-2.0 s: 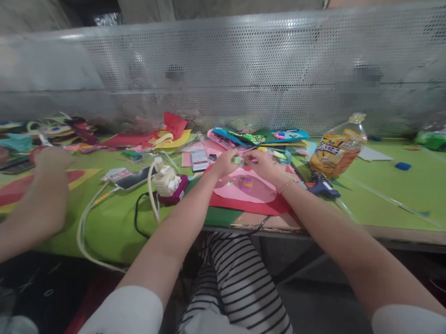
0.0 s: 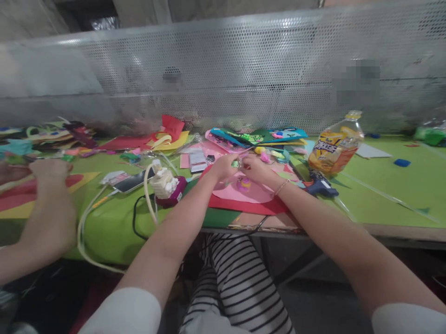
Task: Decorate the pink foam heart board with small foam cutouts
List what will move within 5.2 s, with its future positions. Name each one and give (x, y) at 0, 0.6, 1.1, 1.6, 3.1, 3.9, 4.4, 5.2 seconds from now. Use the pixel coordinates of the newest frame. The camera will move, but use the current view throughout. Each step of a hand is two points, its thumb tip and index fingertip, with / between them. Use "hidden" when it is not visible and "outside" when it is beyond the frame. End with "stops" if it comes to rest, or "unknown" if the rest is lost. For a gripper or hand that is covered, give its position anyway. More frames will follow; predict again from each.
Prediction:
left hand: (235, 168)/(239, 165) (235, 165)/(237, 162) (234, 164)/(237, 160) (230, 163)/(229, 160) (230, 168)/(228, 160) (245, 164)/(242, 163) (247, 167)/(243, 170) (236, 149)/(238, 159)
right hand: (243, 169)/(243, 171) (243, 162)/(239, 164) (247, 154)/(246, 158) (241, 153)/(246, 164) (244, 150)/(248, 165) (245, 154)/(244, 159) (243, 160)/(244, 165) (249, 154)/(244, 150)

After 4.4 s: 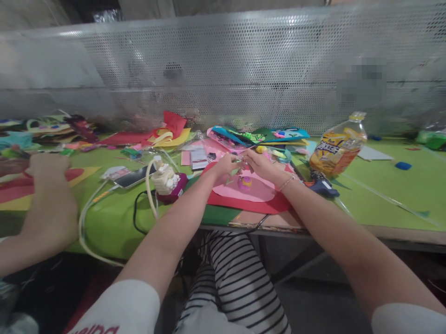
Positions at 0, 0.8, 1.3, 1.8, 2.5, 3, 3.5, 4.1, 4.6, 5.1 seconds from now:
left hand: (249, 165)/(244, 168) (238, 147)/(240, 157) (242, 148)/(241, 159) (246, 153)/(243, 159) (241, 148)/(241, 154) (243, 149)/(241, 156) (244, 149)/(241, 156) (245, 151)/(242, 157) stops
right hand: (245, 158)/(246, 164) (251, 153)/(246, 149) (247, 155)/(246, 159) (242, 158)/(247, 167) stops

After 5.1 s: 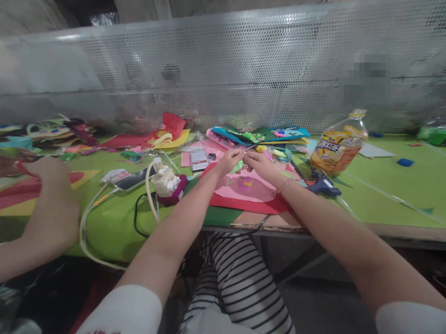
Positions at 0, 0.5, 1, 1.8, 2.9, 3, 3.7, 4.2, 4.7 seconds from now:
light green foam piece in clear wrapper: (237, 167) (238, 166) (238, 165) (236, 164) (236, 163) (236, 163) (236, 167) (234, 162) (229, 160)
left hand: (247, 153)/(242, 160) (247, 153)/(241, 159) (246, 152)/(241, 159) (246, 153)/(240, 159) (243, 150)/(239, 155) (243, 151)/(239, 156) (245, 155)/(241, 160) (238, 149)/(236, 154) (228, 156)/(227, 155)
right hand: (243, 159)/(248, 165) (242, 157)/(248, 166) (245, 158)/(248, 166) (245, 158)/(249, 167) (246, 157)/(251, 167) (246, 157)/(251, 166) (244, 157)/(249, 166) (247, 151)/(247, 158) (244, 158)/(242, 147)

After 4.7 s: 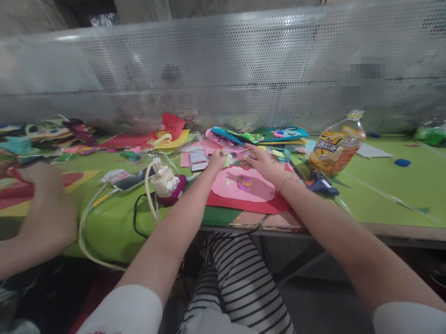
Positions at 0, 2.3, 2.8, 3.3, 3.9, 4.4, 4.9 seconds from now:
right hand: (243, 158)/(241, 147) (242, 159)/(246, 159) (242, 161)/(243, 159) (242, 163)/(242, 159) (242, 164)/(244, 161) (234, 173)/(234, 164) (231, 180)/(228, 185)

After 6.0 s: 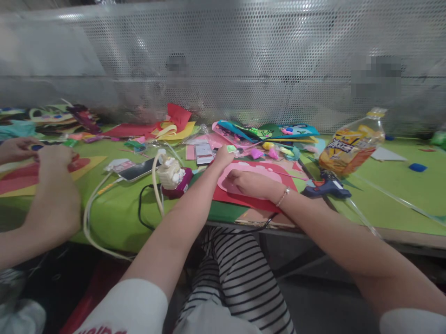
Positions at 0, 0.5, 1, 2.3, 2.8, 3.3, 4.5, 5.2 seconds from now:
yellow foam piece in clear wrapper: (268, 146) (268, 146) (268, 146) (268, 146) (268, 146) hidden (263, 136) (249, 156)
left hand: (233, 156)/(233, 151) (235, 156)/(235, 152) (234, 156)/(233, 151) (227, 148)/(229, 152) (228, 152)/(230, 148) (229, 153)/(231, 149) (248, 155)/(245, 139) (246, 150)/(249, 153)
right hand: (234, 187)/(229, 188) (237, 179)/(235, 182) (235, 178)/(232, 179) (236, 179)/(231, 179) (273, 143)/(274, 143) unknown

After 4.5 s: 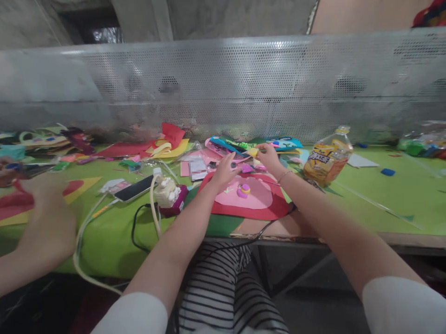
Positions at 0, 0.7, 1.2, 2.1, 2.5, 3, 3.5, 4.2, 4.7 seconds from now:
yellow foam piece in clear wrapper: (252, 152) (241, 171) (242, 172) (236, 168) (236, 169) (236, 169) (237, 169) (237, 166) (242, 166)
left hand: (240, 169)/(236, 155) (238, 166)/(241, 168) (248, 172)/(244, 172) (241, 165)/(235, 166) (241, 165)/(235, 167) (240, 165)/(235, 167) (242, 165)/(237, 168) (244, 168)/(239, 161) (245, 167)/(239, 167)
right hand: (258, 154)/(254, 149) (248, 167)/(240, 167) (248, 170)/(248, 171) (243, 168)/(245, 173) (242, 171)/(248, 175) (245, 166)/(245, 168) (244, 168)/(249, 174) (242, 173)/(249, 176) (241, 174)/(248, 176)

